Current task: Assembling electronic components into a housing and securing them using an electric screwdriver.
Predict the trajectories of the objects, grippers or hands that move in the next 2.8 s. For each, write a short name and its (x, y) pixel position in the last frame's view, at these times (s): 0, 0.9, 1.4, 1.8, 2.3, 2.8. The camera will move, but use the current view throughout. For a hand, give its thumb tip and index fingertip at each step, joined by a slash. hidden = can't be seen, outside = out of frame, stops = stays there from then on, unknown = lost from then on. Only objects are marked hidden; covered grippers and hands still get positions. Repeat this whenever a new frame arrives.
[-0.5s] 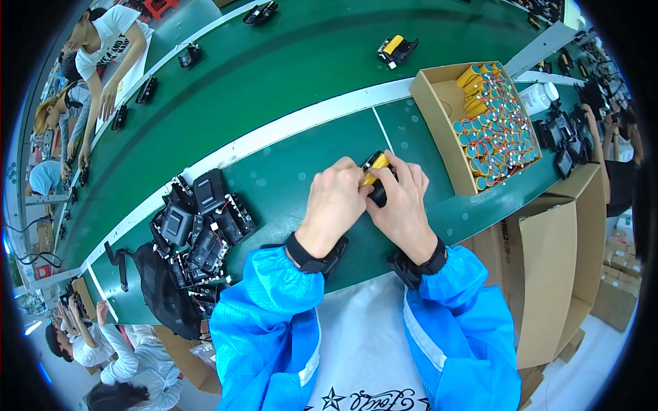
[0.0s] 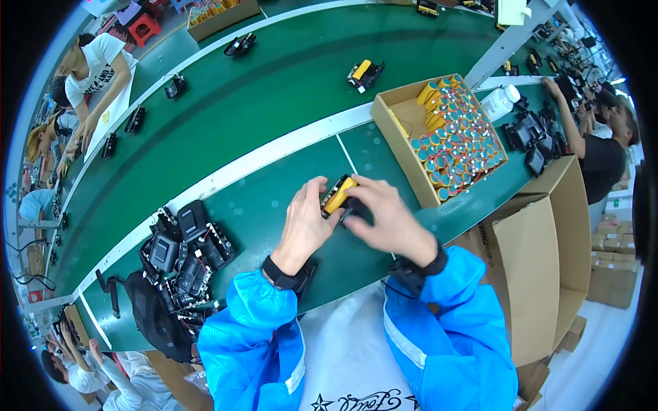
black housing with yellow battery fitted: (341, 198) (303, 98) stops
empty black plastic housing: hidden (197, 335) (221, 321) (330, 220) (339, 204) (339, 204)
yellow cylindrical battery: hidden (480, 93) (464, 208) (407, 240) (381, 263) hidden
left hand: (340, 207)/(332, 195) (195, 294)/(183, 287) (239, 331)/(212, 311) (343, 236)/(326, 195) (374, 249)/(379, 239) (369, 233)/(376, 234)
right hand: (353, 213)/(352, 187) (473, 102)/(475, 76) (471, 213)/(461, 192) (408, 241)/(400, 224) (366, 261)/(372, 252) (365, 260)/(356, 251)

